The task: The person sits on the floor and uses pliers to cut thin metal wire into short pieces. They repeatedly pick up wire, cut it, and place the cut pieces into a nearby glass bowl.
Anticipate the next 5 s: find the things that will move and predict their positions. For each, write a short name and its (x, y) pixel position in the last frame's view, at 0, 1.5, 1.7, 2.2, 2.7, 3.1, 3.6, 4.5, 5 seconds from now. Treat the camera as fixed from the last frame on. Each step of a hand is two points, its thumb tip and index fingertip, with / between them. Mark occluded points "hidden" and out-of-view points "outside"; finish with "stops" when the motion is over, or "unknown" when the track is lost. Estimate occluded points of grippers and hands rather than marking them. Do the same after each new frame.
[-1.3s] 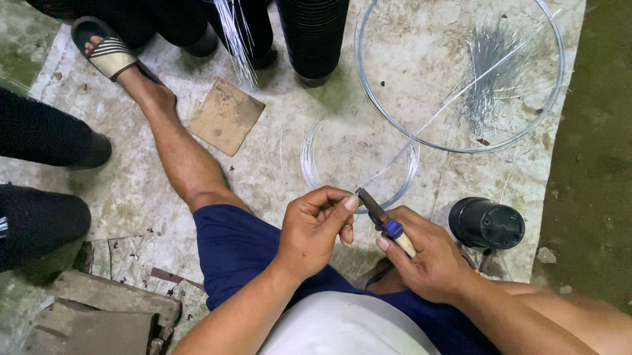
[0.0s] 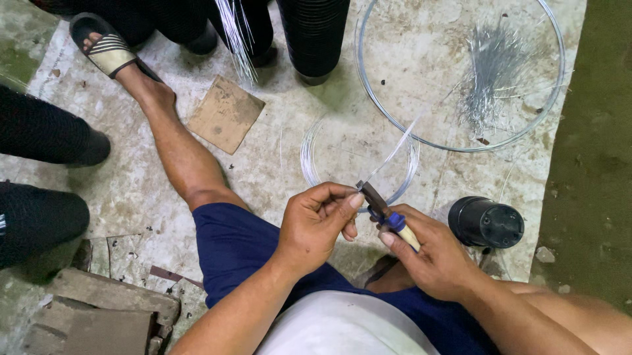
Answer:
long thin wire strand: (400, 146) (392, 125) (393, 121) (409, 122) (394, 152) (399, 138) (415, 128) stops
left hand: (357, 202)/(362, 201) (351, 217)/(351, 206) (353, 213)/(350, 207) (357, 216)/(357, 218) (355, 218)/(356, 220) (352, 209)/(354, 206) (346, 214)/(348, 191) (345, 215)/(350, 189) (349, 207)/(350, 190)
right hand: (387, 238)/(381, 217) (388, 236)/(387, 223) (388, 235)/(387, 217) (387, 242)/(387, 229) (394, 243)/(393, 228) (392, 234)/(392, 219) (392, 240)/(387, 227) (389, 241)/(393, 236) (389, 242)/(389, 226)

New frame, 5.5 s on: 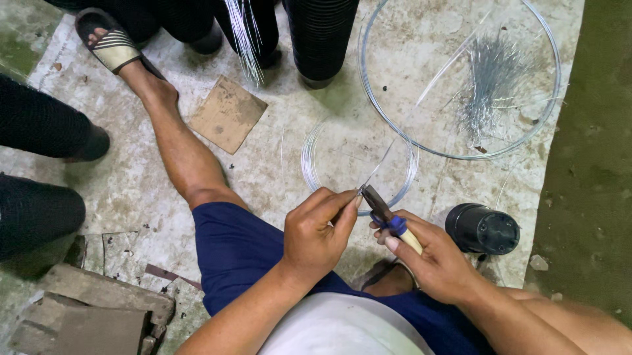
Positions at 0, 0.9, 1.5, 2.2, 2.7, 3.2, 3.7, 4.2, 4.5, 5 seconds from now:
pliers with blue and cream handles: (392, 222) (384, 237) (386, 241) (385, 235) (414, 204) (428, 188) (424, 185) (381, 240) (377, 242) (379, 249)
long thin wire strand: (417, 106) (440, 126) (426, 137) (428, 119) (421, 122) (465, 127) (464, 133) (402, 118) (428, 138) (424, 148)
left hand: (355, 202)/(355, 194) (346, 210)/(353, 195) (343, 220)/(355, 200) (346, 207)/(357, 199) (339, 206)/(356, 202) (373, 227)/(389, 228) (378, 234)/(385, 226) (341, 207)/(349, 197) (343, 217)/(352, 204) (335, 227)/(349, 210)
right hand: (388, 240)/(378, 235) (404, 247)/(391, 267) (406, 251)/(392, 271) (402, 249)/(381, 261) (398, 233)/(391, 224) (398, 204)/(407, 209) (398, 203)/(404, 197) (390, 254)/(371, 260) (390, 257)/(371, 262) (391, 259)/(378, 277)

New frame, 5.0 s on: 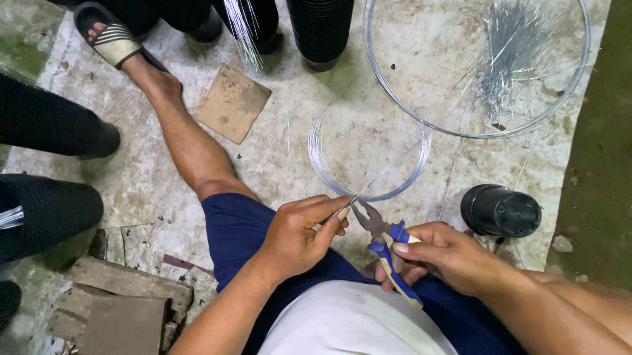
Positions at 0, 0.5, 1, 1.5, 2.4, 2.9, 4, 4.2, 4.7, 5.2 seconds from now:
pliers with blue and cream handles: (385, 237) (388, 240) (386, 235) (440, 166) (428, 166) (383, 224) (390, 234) (390, 235) (390, 235) (388, 228)
long thin wire strand: (430, 130) (429, 126) (422, 135) (471, 118) (461, 117) (390, 106) (417, 125) (411, 126) (396, 138) (391, 143)
left hand: (338, 217)/(352, 198) (338, 222)/(354, 203) (336, 216)/(352, 198) (375, 213)/(389, 208) (378, 212)/(379, 200) (349, 189)/(351, 180) (347, 211)/(353, 198) (348, 212)/(353, 196) (348, 214)/(353, 198) (348, 207)/(352, 193)
right hand: (397, 247)/(384, 266) (397, 251)/(392, 274) (393, 246)/(388, 268) (406, 190)/(411, 181) (403, 184)/(413, 193) (392, 237)/(375, 240) (400, 244)/(388, 261) (399, 244)/(388, 258) (399, 246)/(392, 261) (395, 237)/(391, 253)

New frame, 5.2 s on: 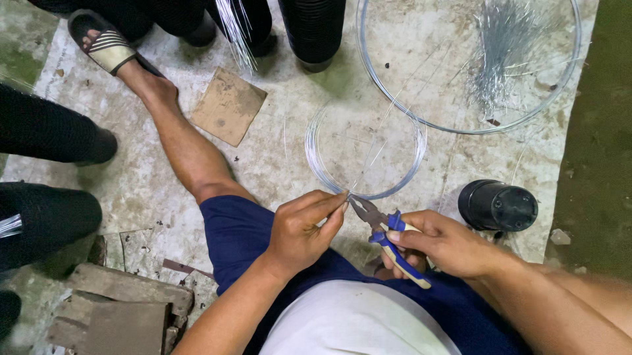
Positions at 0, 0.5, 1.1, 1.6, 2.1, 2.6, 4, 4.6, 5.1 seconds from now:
pliers with blue and cream handles: (384, 228) (423, 188) (431, 179) (427, 176) (431, 190) (392, 216) (393, 221) (395, 212) (403, 202)
long thin wire strand: (383, 143) (411, 119) (454, 112) (434, 111) (439, 111) (403, 114) (395, 126) (381, 115) (384, 115)
left hand: (342, 208)/(346, 194) (343, 191)/(352, 185) (376, 206)/(392, 214) (378, 210)/(395, 223) (372, 209)/(374, 209) (352, 205)/(355, 204) (352, 206)/(353, 205) (351, 200)/(356, 200) (352, 204)/(357, 197)
right hand: (391, 237)/(388, 252) (408, 204)/(405, 194) (398, 193)/(406, 185) (399, 194)/(405, 187) (410, 202)/(410, 191) (386, 231)/(382, 212) (389, 234)/(388, 223) (391, 228)/(385, 215) (400, 219)/(387, 210)

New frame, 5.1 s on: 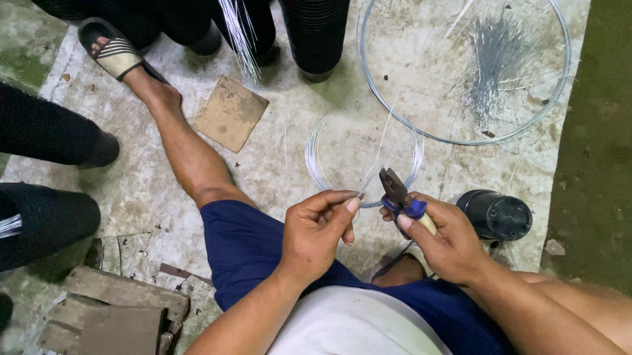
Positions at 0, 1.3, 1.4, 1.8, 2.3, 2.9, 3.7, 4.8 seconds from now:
pliers with blue and cream handles: (405, 204) (390, 233) (392, 233) (395, 234) (438, 184) (517, 198) (521, 202) (521, 202)
long thin wire strand: (388, 120) (417, 136) (425, 139) (422, 131) (373, 165) (440, 167) (368, 203) (353, 223)
left hand: (356, 205)/(360, 199) (351, 207)/(356, 192) (352, 208)/(356, 193) (354, 210)/(358, 195) (349, 191)/(359, 196) (375, 218)/(377, 224) (354, 218)/(354, 215) (271, 243)/(275, 240)
right hand: (401, 221)/(388, 213) (402, 245)/(381, 250) (402, 246)/(386, 258) (402, 246)/(397, 264) (436, 195)/(434, 202) (515, 204)/(539, 205) (388, 220)/(384, 202) (473, 222)/(457, 201)

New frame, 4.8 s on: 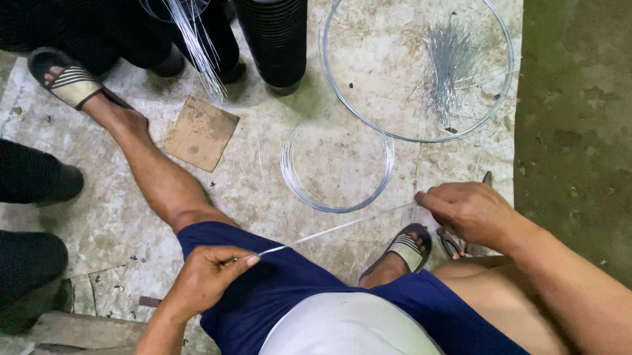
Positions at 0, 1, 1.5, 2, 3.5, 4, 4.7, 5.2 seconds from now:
long thin wire strand: (331, 230) (366, 196) hidden hidden hidden hidden hidden hidden
curved thin wire strand: hidden hidden hidden hidden (335, 215) (351, 185) (391, 160) (316, 211)
left hand: (251, 261)/(254, 257) (359, 225)/(356, 206) (339, 242)/(339, 220) (360, 229)/(364, 211) (328, 214)/(329, 214) (338, 192)/(340, 186) (361, 195)/(369, 182) (275, 174)/(271, 158)
right hand: (442, 214)/(425, 197) (380, 184)/(372, 184) (461, 72)/(463, 78) (464, 149)/(453, 140) (552, 169)/(533, 167) (470, 117)/(484, 112) (409, 106)/(403, 95) (438, 108)/(431, 89)

